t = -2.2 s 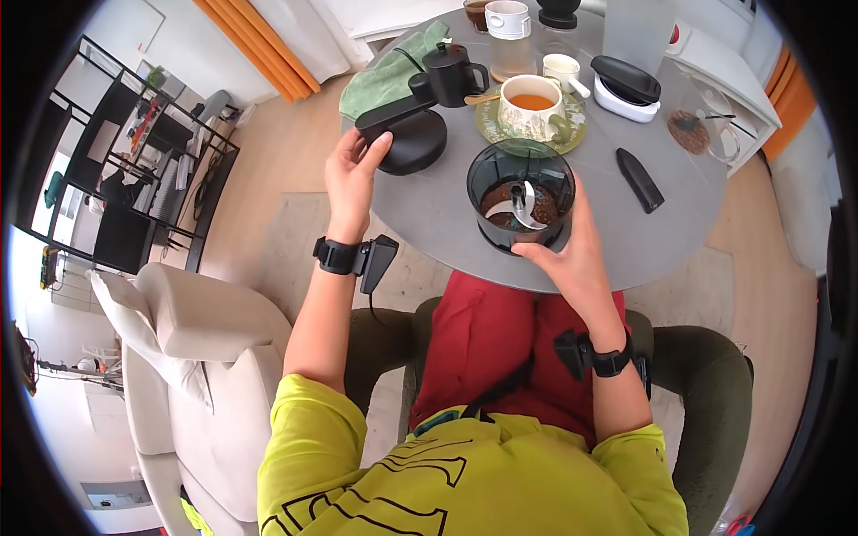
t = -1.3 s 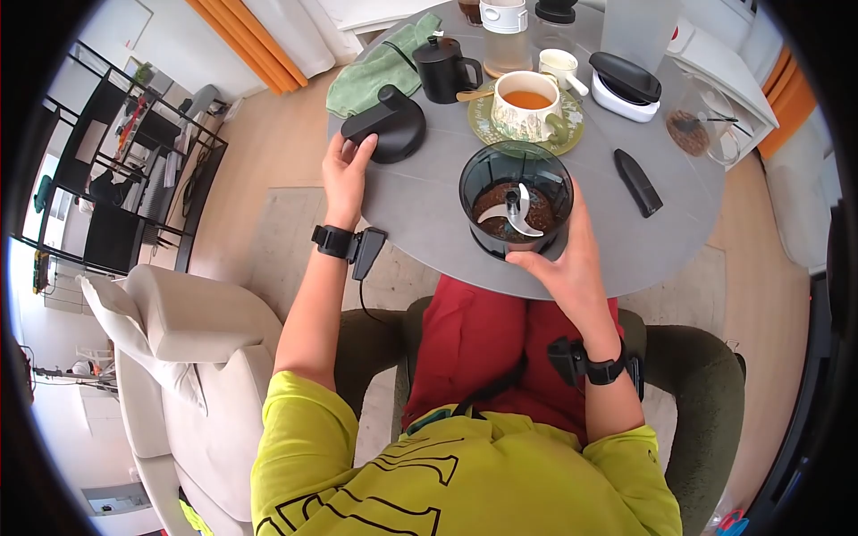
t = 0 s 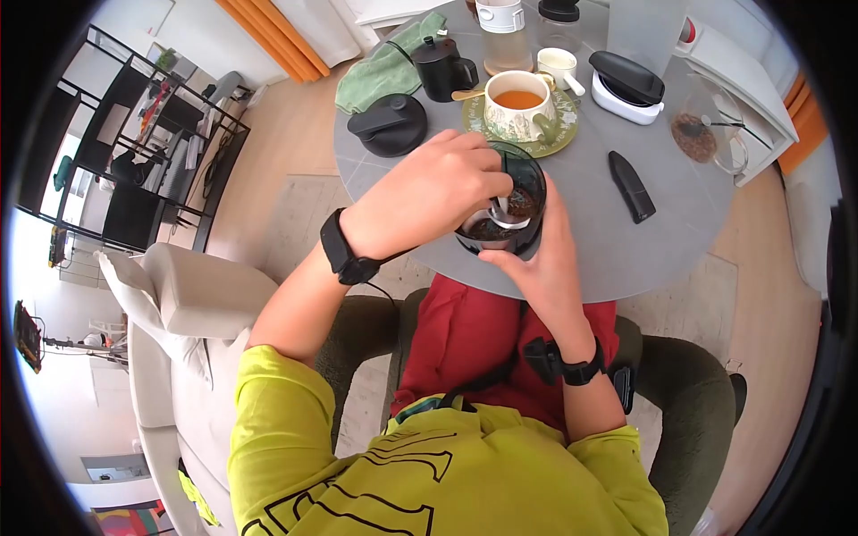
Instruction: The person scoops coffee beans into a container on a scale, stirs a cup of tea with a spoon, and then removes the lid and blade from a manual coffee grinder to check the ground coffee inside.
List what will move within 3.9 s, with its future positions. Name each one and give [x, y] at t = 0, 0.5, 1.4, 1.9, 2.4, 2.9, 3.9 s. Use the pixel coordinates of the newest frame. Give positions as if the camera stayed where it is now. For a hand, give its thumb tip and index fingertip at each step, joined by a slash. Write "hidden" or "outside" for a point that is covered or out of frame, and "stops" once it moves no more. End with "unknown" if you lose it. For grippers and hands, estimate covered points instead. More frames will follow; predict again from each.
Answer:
translucent grinder bowl with ground coffee: [507, 205] [506, 206] [495, 203] stops
steel grinder blade with black shaft: [500, 212] [500, 209] [500, 190] [468, 177] [441, 137] [413, 164] [406, 170]
left hand: [484, 207]/[499, 189] [495, 206]/[506, 184] [488, 182]/[490, 166] [436, 176]/[439, 157] [395, 136]/[398, 116] [400, 160]/[398, 149] [401, 221]/[390, 154]

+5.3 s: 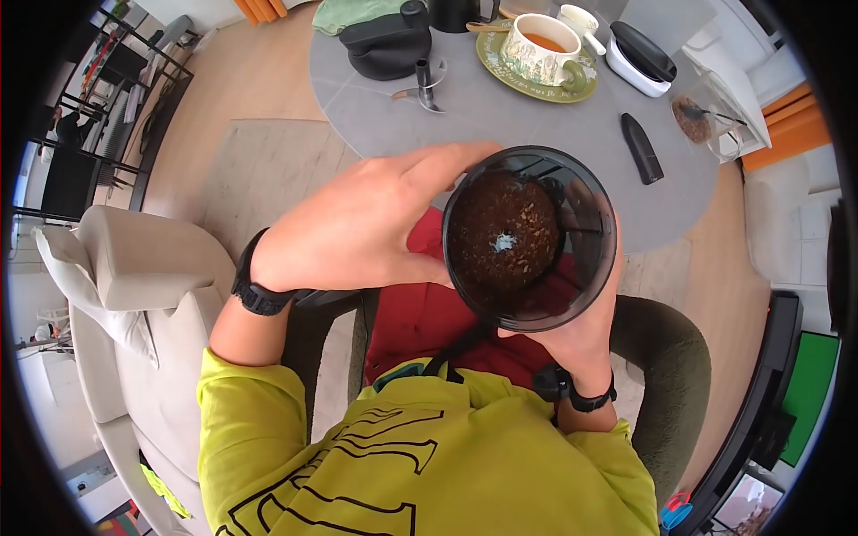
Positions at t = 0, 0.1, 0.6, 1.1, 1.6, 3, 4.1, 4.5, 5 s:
translucent grinder bowl with ground coffee: [527, 237] [527, 237] [545, 226] [551, 234] [519, 249] [514, 251] [540, 228] [517, 249] [547, 188]
left hand: [453, 267]/[499, 150] [452, 266]/[499, 151] [406, 159]/[432, 41] [407, 223]/[474, 125] [430, 273]/[482, 154] [425, 269]/[484, 164] [420, 262]/[486, 140] [421, 266]/[480, 159] [421, 226]/[458, 132]
right hand: [485, 339]/[596, 192] [484, 328]/[596, 189] [510, 303]/[618, 184] [509, 315]/[626, 194] [490, 319]/[592, 195] [488, 322]/[585, 202] [504, 310]/[608, 190] [488, 315]/[586, 200] [510, 257]/[618, 155]

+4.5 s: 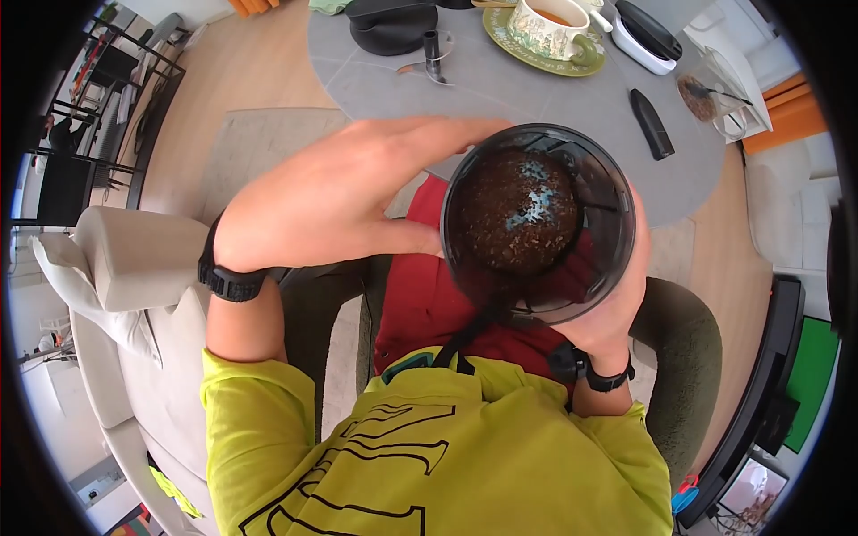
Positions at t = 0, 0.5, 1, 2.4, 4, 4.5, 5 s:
translucent grinder bowl with ground coffee: [536, 221] [562, 160] [587, 169] [576, 131] [558, 111] stops
left hand: [439, 239]/[501, 123] [436, 197]/[473, 98] [454, 238]/[500, 101] [439, 201]/[485, 92] unknown
right hand: [510, 291]/[611, 166] [531, 230]/[637, 124] [552, 241]/[691, 151] [543, 213]/[660, 117] [457, 303]/[435, 292] [475, 251]/[463, 237] [617, 190]/[635, 155]

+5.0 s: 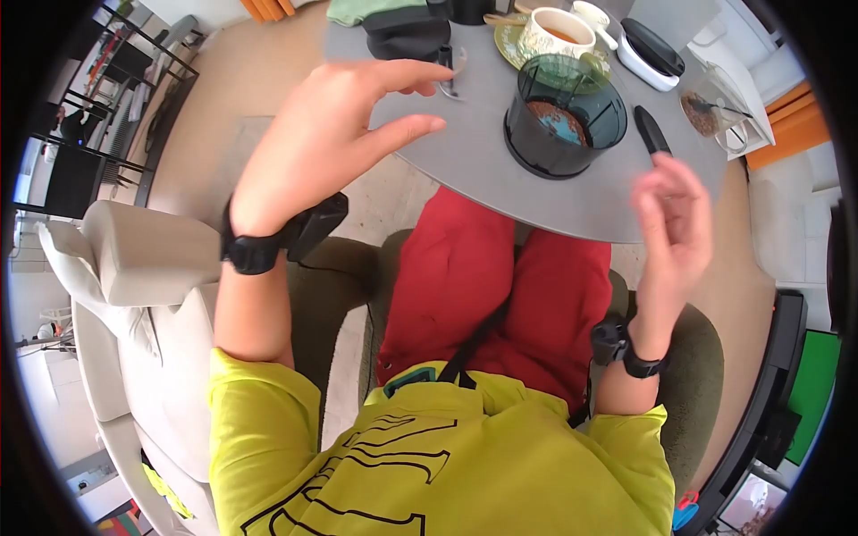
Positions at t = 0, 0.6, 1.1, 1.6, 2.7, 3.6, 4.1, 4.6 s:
black grinder lid with crank handle: [406, 32] [406, 32] [406, 32] [406, 32] [406, 32] [411, 26] [577, 31] [598, 83]
translucent grinder bowl with ground coffee: [563, 118] [559, 117] [554, 116] [561, 127] [560, 121] [556, 118] [558, 129] [552, 146]
steel grinder blade with black shaft: [446, 75] [451, 67] [477, 10] [588, 98] [556, 127] [556, 127] [556, 127] hidden
left hand: [424, 121]/[449, 74] [452, 66]/[441, 39] [481, 1]/outside [593, 82]/[594, 58] [563, 92]/[579, 48] [391, 31]/[381, 19] [543, 1]/outside [580, 60]/[578, 32]
right hand: [622, 198]/[639, 165] [568, 159]/[626, 101] [568, 157]/[630, 99] [564, 171]/[625, 101] [565, 164]/[620, 99] stops

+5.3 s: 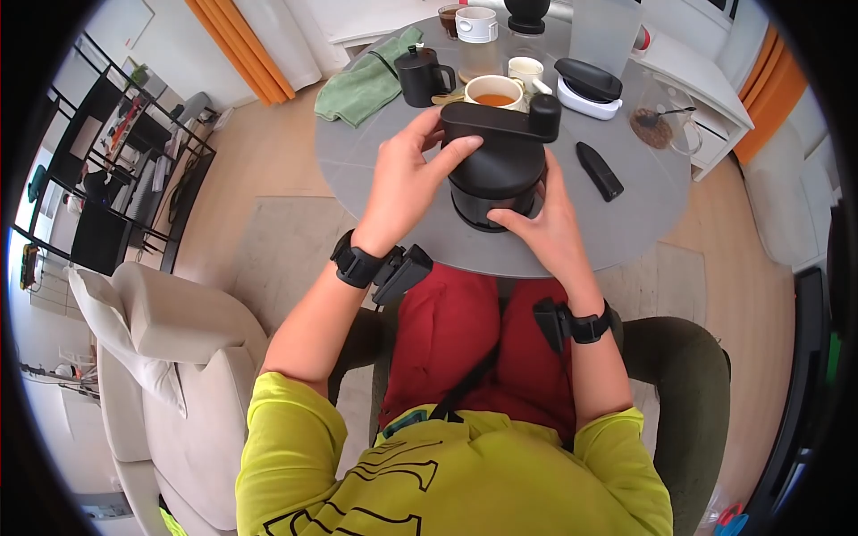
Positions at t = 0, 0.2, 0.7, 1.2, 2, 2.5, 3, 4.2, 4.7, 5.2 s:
black grinder lid with crank handle: [497, 150] [500, 151] [496, 153] [496, 151] [498, 151] [497, 141] [494, 147] [483, 137] [496, 148] [496, 143]
left hand: [475, 140]/[465, 117] [480, 147]/[463, 121] [472, 143]/[468, 116] [476, 143]/[464, 121] [489, 147]/[468, 126] [472, 127]/[465, 103] [465, 131]/[466, 107] [457, 124]/[455, 103] [473, 134]/[468, 103] [473, 134]/[465, 103]
right hand: [490, 214]/[537, 146] [489, 214]/[538, 147] [489, 215]/[534, 144] [489, 215]/[535, 142] [490, 214]/[536, 140] [489, 215]/[536, 142] [489, 215]/[535, 142] [490, 208]/[544, 132] stops

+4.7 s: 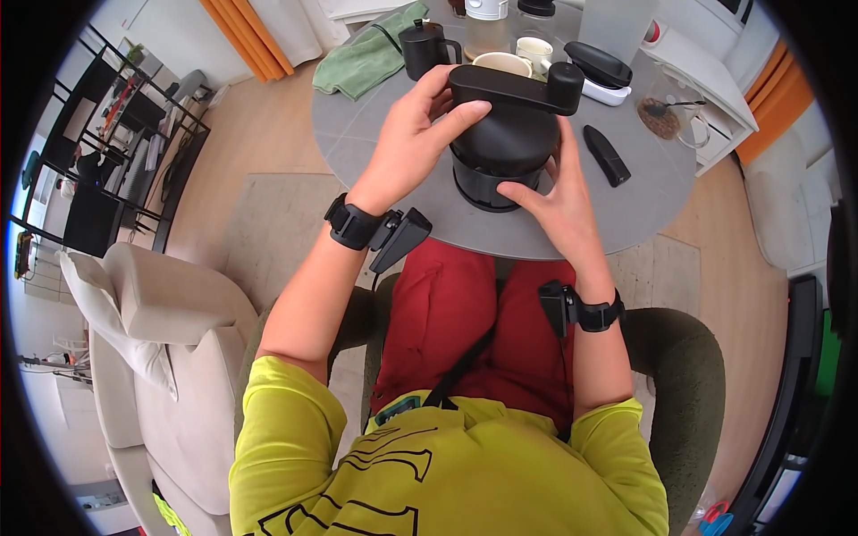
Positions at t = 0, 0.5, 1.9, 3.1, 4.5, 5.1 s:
black grinder lid with crank handle: [505, 122] [506, 116] [499, 138] [493, 142] [502, 143] [501, 145]
translucent grinder bowl with ground coffee: [496, 186] [496, 185] [482, 196] [483, 202] [490, 205] [488, 207]
left hand: [482, 106]/[477, 74] [483, 104]/[476, 73] [477, 144]/[480, 91] [478, 156]/[477, 104] [500, 165]/[488, 105] [499, 164]/[493, 109]
right hand: [497, 185]/[556, 108] [497, 186]/[552, 108] [489, 193]/[535, 111] [495, 202]/[537, 121] [563, 152]/[587, 84] [600, 133]/[600, 95]

